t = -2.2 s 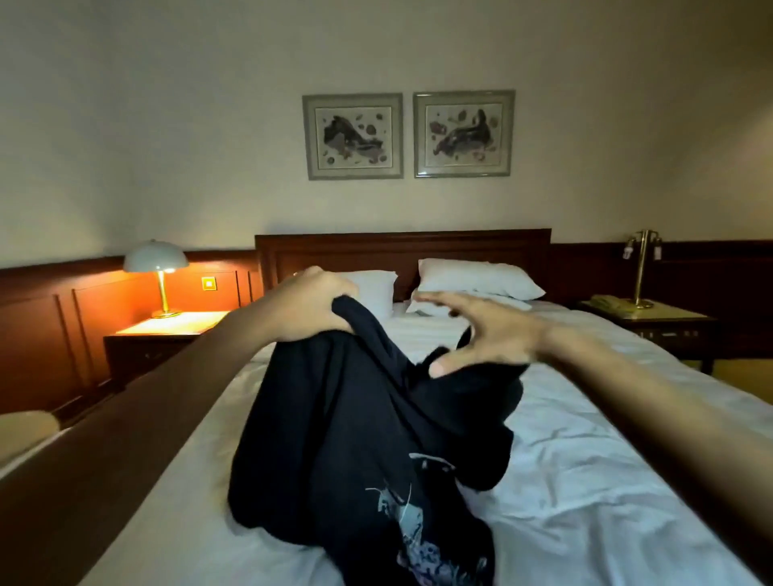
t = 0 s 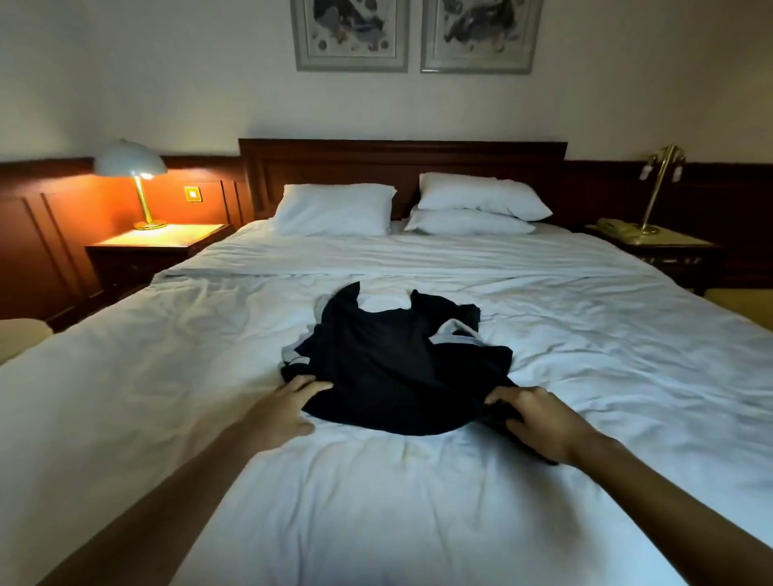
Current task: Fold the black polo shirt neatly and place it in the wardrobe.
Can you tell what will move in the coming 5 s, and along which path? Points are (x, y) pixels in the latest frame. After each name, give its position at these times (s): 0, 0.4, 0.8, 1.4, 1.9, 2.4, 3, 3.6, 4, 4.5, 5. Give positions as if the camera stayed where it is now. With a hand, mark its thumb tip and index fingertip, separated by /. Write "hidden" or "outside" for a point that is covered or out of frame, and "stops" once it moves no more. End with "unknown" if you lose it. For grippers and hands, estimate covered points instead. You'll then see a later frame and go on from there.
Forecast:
black polo shirt: (393, 366) (397, 358) (378, 425) (371, 450) (372, 453) (392, 448) (396, 443) (396, 448) (378, 448) (366, 429) (364, 409)
left hand: (314, 425)/(331, 382) (324, 404)/(329, 403) unknown
right hand: (515, 422)/(484, 406) (514, 396)/(500, 391) (477, 449)/(506, 492) (489, 447)/(486, 426) (465, 402)/(457, 371) (559, 390)/(563, 377) (543, 507)/(532, 462) (536, 552)/(526, 506) (479, 493)/(490, 479) (382, 394)/(390, 372) (383, 390)/(390, 368)

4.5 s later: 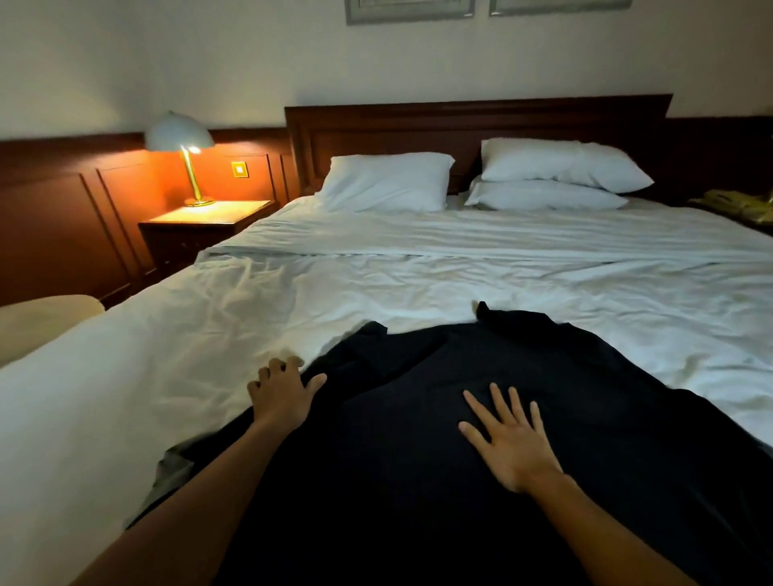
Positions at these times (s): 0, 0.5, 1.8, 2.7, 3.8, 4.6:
black polo shirt: (441, 459) (436, 428) (451, 464) (449, 474) (431, 400) (429, 400)
left hand: (320, 374)/(299, 369) (332, 344)/(315, 335) (135, 482)/(190, 458) (304, 486)/(295, 437) (356, 325)/(349, 313) (359, 332)/(349, 313)
right hand: (469, 420)/(471, 383) (467, 410)/(470, 378) (479, 477)/(480, 439) (493, 532)/(483, 484) (484, 317)/(492, 302) (518, 311)/(512, 294)

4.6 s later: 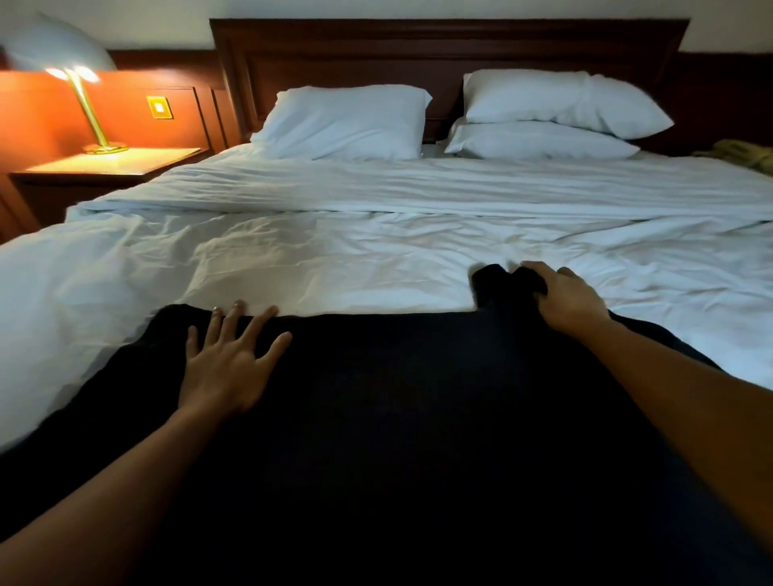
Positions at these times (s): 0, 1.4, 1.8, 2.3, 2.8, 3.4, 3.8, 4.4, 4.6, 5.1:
black polo shirt: (405, 441) (395, 450) (373, 461) (393, 572) outside hidden outside (454, 561) outside outside
left hand: (283, 336)/(272, 302) (277, 329)/(267, 298) (220, 355)/(217, 314) (115, 548)/(156, 447) outside unknown
right hand: (537, 292)/(526, 267) (480, 331)/(487, 296) (480, 363)/(488, 323) (537, 509)/(540, 434) unknown

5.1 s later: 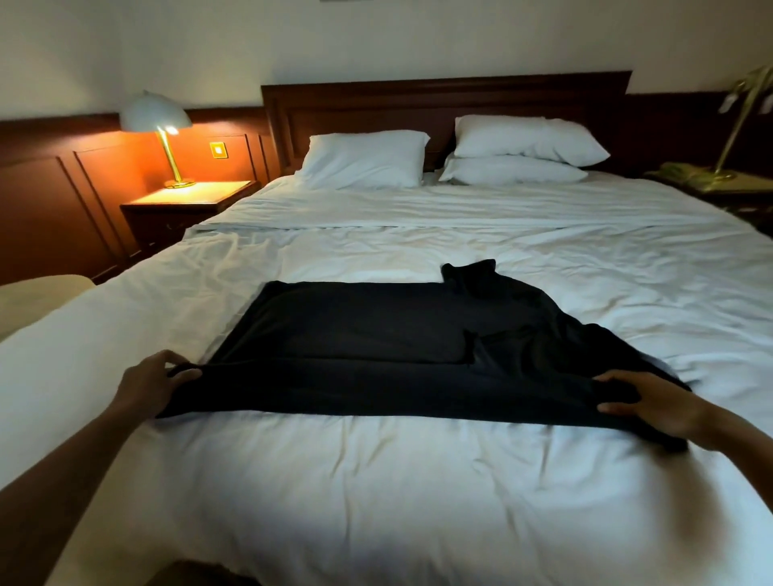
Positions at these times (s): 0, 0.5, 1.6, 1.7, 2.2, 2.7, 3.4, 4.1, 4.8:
black polo shirt: (417, 350) (419, 353) (427, 350) (423, 352) (420, 350) (411, 369) (405, 357) (409, 372) (445, 378)
left hand: (198, 373)/(185, 373) (409, 372)/(393, 359) (477, 364)/(471, 360) (494, 374)/(480, 357) (479, 380)/(470, 361) (371, 330)/(359, 308) (341, 300)/(344, 290) (265, 345)/(268, 340) (500, 320)/(502, 312)
right hand: (603, 412)/(589, 390) (522, 354)/(529, 318) (583, 377)/(585, 379) (573, 391)/(581, 376) (580, 388)/(568, 378) (443, 324)/(444, 304) (478, 304)/(486, 292) (534, 351)/(524, 341) (530, 331)/(535, 322)

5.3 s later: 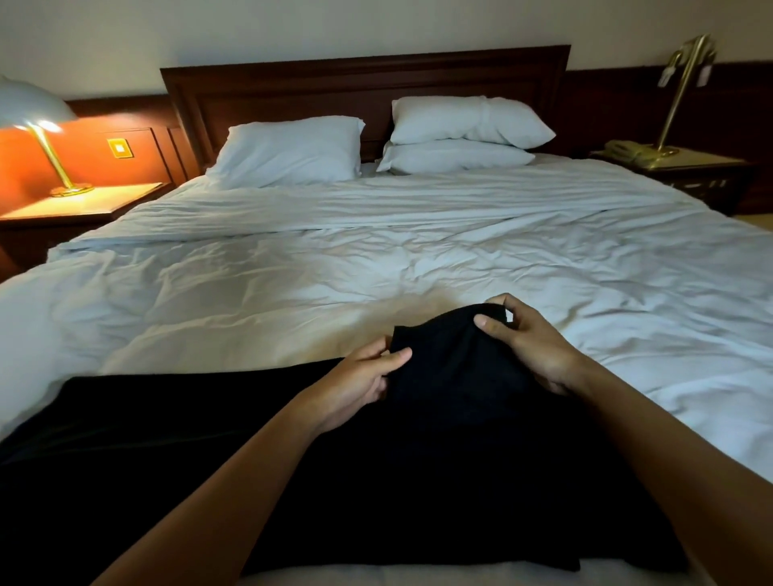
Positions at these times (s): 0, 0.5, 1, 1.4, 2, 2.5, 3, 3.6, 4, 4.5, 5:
black polo shirt: (356, 459) (361, 460) (364, 460) (370, 471) (315, 458) (279, 465) (297, 462) (429, 451) (432, 448) (421, 447) (422, 453)
left hand: (410, 355)/(421, 347) (400, 370)/(411, 346) (387, 354)/(383, 341) (368, 350)/(357, 364) (123, 413)/(117, 372) (27, 444)/(32, 433) (17, 461)/(39, 409) (359, 380)/(346, 345) (276, 462)/(267, 414) (251, 410)/(249, 383) (259, 397)/(254, 366)
right hand: (475, 320)/(478, 319) (501, 371)/(470, 354) (497, 340)/(496, 323) (509, 337)/(525, 329) (379, 378)/(398, 364) (210, 474)/(235, 424) (197, 482)/(230, 429) (465, 445)/(459, 415) (359, 469)/(364, 433) (305, 471)/(330, 468) (319, 395)/(344, 357)

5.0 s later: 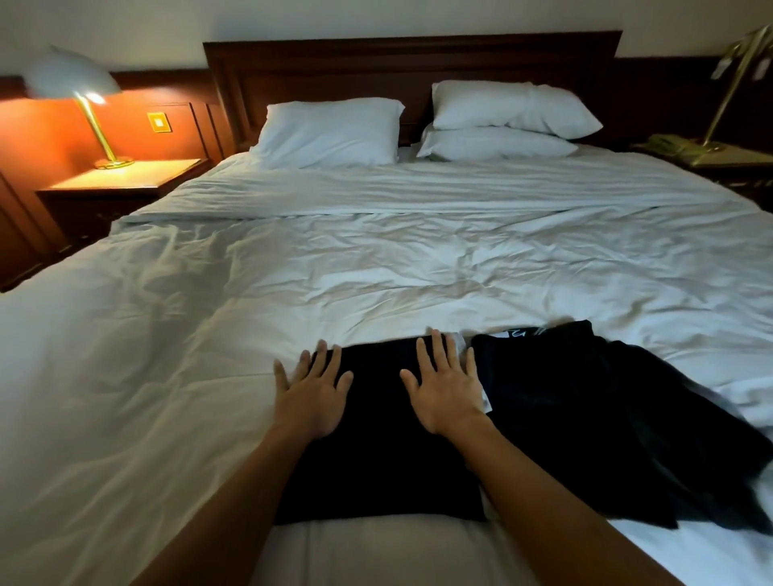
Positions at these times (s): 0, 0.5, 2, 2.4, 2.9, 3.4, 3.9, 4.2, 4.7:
black polo shirt: (501, 429) (511, 424) (404, 424) (387, 435) (392, 431) (437, 461) (448, 488) (445, 485) (444, 494)
left hand: (346, 370)/(336, 342) (419, 398)/(394, 368) (267, 333)/(320, 347) (332, 405)/(313, 394) (309, 466)/(316, 397) (355, 386)/(303, 384) (369, 461)/(335, 408) (396, 416)/(427, 371) (344, 419)/(354, 431)
right hand: (404, 371)/(422, 337) (572, 388)/(579, 351) (368, 302)/(371, 249) (421, 381)/(418, 358) (442, 358)/(449, 311) (595, 442)/(595, 419) (563, 512)/(566, 455) (486, 414)/(468, 386) (468, 412)/(453, 400)

